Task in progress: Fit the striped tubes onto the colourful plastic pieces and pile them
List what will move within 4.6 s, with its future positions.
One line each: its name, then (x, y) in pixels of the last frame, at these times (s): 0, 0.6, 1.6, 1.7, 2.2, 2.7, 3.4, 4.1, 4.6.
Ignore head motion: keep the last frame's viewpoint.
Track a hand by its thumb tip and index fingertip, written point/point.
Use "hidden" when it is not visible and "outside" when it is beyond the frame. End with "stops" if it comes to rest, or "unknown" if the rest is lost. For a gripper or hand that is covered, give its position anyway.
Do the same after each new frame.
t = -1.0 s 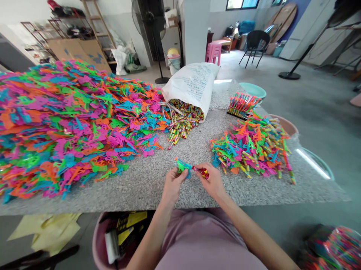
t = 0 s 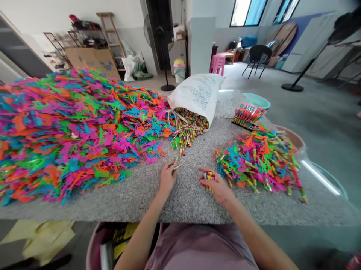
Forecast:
bunch of striped tubes: (209, 177) (184, 175) (187, 175) (186, 171) (191, 171) (190, 173) (211, 183) (209, 191) (263, 161)
few loose striped tubes: (177, 164) (172, 175) (171, 175) (176, 176) hidden hidden hidden hidden hidden
blue and pink plastic pieces: hidden hidden hidden hidden (150, 159) (178, 175) (187, 181) (190, 180) (245, 152)
left hand: (176, 170)/(179, 164) (165, 177)/(167, 175) (168, 176)/(172, 175) (173, 176)/(177, 176) (156, 159)/(146, 157) (183, 182)/(181, 172) (190, 179)/(187, 178) (195, 181)/(190, 178) (184, 158)/(177, 153)
right hand: (201, 180)/(200, 170) (182, 176)/(181, 176) (191, 174)/(187, 176) (187, 175)/(185, 174) (187, 172)/(187, 168) (182, 176)/(182, 172) (202, 185)/(202, 181) (203, 193)/(201, 188) (249, 161)/(252, 159)

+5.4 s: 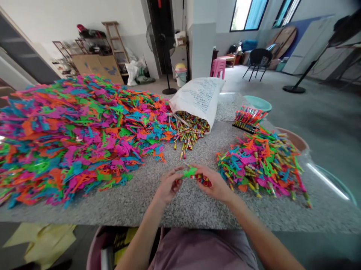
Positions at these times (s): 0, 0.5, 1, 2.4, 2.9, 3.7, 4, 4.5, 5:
bunch of striped tubes: (202, 179) (214, 181) (216, 193) (254, 176) (224, 175) (210, 181) (212, 183) (212, 184) (211, 187)
green plastic pieces: (190, 173) (189, 186) (190, 187) (228, 163) hidden hidden hidden hidden hidden
orange and blue plastic pieces: (160, 154) (160, 154) (160, 154) (160, 154) (160, 161) (186, 184) (187, 186) (190, 186) (192, 185)
left hand: (184, 174)/(184, 168) (194, 176)/(191, 181) (197, 188)/(191, 180) (203, 176)/(194, 163) (164, 166)/(162, 160) (189, 181)/(186, 179) (191, 182)/(187, 181) (193, 184)/(188, 182) (196, 181)/(193, 180)
right hand: (198, 183)/(193, 176) (204, 184)/(205, 180) (209, 194)/(206, 187) (246, 174)/(241, 167) (218, 174)/(215, 167) (200, 180)/(200, 178) (201, 181)/(201, 180) (202, 182)/(201, 181) (204, 185)/(201, 185)

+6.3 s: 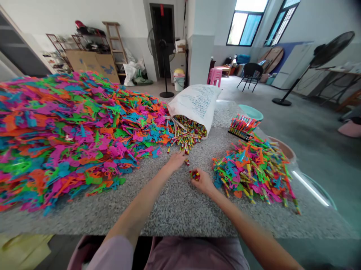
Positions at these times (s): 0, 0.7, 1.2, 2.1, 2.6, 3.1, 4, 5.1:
bunch of striped tubes: (195, 175) (200, 170) (198, 171) (206, 184) (208, 190) (264, 163) (195, 182) (205, 180)
blue and pink plastic pieces: hidden (150, 151) (162, 162) (183, 189) (185, 189) (245, 157) hidden hidden
pink plastic pieces: hidden hidden hidden hidden hidden hidden (157, 170) (185, 178)
left hand: (185, 162)/(188, 161) (167, 159)/(166, 153) (166, 162)/(164, 163) (189, 189)/(186, 192) (191, 192)/(188, 194) (169, 170)/(163, 163) (160, 169)/(161, 168) (188, 176)/(188, 176)
right hand: (192, 180)/(191, 176) (192, 172)/(196, 171) (191, 174)/(193, 169) (197, 190)/(198, 187) (201, 195)/(201, 194) (250, 161)/(253, 161) (189, 184)/(190, 178) (196, 179)/(198, 177)

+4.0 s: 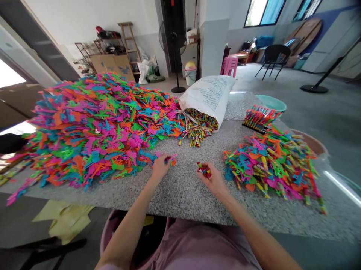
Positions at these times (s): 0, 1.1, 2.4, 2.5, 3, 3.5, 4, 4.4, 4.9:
bunch of striped tubes: (204, 171) (214, 169) (281, 161) (287, 151) (207, 180) (222, 174) (226, 185) (230, 189) (227, 190)
pink plastic pieces: (169, 160) (194, 167) (255, 149) (263, 141) hidden hidden hidden hidden hidden
pink and blue plastic pieces: hidden hidden (188, 168) (187, 168) (197, 176) (203, 177) (211, 188) (213, 189) (213, 191)
left hand: (171, 159)/(172, 158) (197, 165)/(197, 165) (192, 170)/(188, 161) (188, 172)/(185, 163) (194, 178)/(199, 166) (204, 181)/(202, 174) (214, 187)/(208, 173) (215, 188)/(210, 175) (216, 189)/(213, 176)
right hand: (198, 173)/(199, 168) (205, 168)/(207, 167) (266, 158)/(265, 155) (277, 149)/(279, 148) (205, 183)/(203, 179) (216, 174)/(215, 172) (217, 185)/(215, 182) (219, 188)/(217, 186) (222, 192)/(217, 190)

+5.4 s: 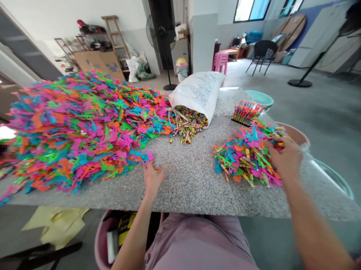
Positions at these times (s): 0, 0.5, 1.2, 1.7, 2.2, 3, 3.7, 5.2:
bunch of striped tubes: (278, 144) (204, 171) (210, 179) (213, 181) (269, 153) (195, 169) (207, 179) (276, 139)
orange and green plastic pieces: (159, 172) (181, 172) (187, 174) (190, 175) (245, 139) hidden hidden hidden
pink and blue plastic pieces: (148, 157) (148, 157) (148, 157) (148, 157) (148, 157) (183, 167) (187, 178) (257, 132)
left hand: (167, 166)/(158, 161) (183, 168)/(178, 163) (191, 172)/(189, 171) (192, 172)/(189, 171) (171, 162)/(161, 154) (185, 170)/(183, 165) (191, 175)/(191, 176) (174, 173)/(168, 174)
right hand: (263, 141)/(266, 142) (197, 172)/(197, 169) (200, 178)/(196, 176) (205, 178)/(200, 175) (253, 149)/(254, 146) (186, 171)/(188, 170) (201, 179)/(201, 174) (269, 138)/(265, 136)

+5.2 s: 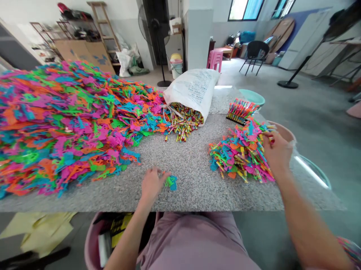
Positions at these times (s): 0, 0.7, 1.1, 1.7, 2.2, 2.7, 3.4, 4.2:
bunch of striped tubes: (270, 138) (199, 175) (206, 173) (208, 178) (224, 171) (211, 162) (199, 173) (204, 178)
green and blue plastic pieces: (171, 181) (181, 172) (183, 173) (188, 176) (207, 160) hidden hidden hidden
orange and blue plastic pieces: hidden hidden hidden hidden hidden (163, 169) (179, 176) (186, 176)
blue and pink plastic pieces: hidden hidden hidden hidden hidden (162, 160) (174, 163) (174, 163)
left hand: (169, 172)/(163, 173) (181, 174)/(179, 172) (188, 173)/(186, 174) (191, 176)/(188, 177) (183, 169)/(178, 161) (167, 169)/(167, 163) (186, 175)/(183, 175) (191, 177)/(190, 173)
right hand: (263, 137)/(259, 135) (192, 176)/(190, 175) (197, 174)/(194, 171) (200, 178)/(195, 173) (222, 167)/(217, 166) (207, 161)/(202, 155) (194, 172)/(190, 169) (201, 176)/(193, 173)

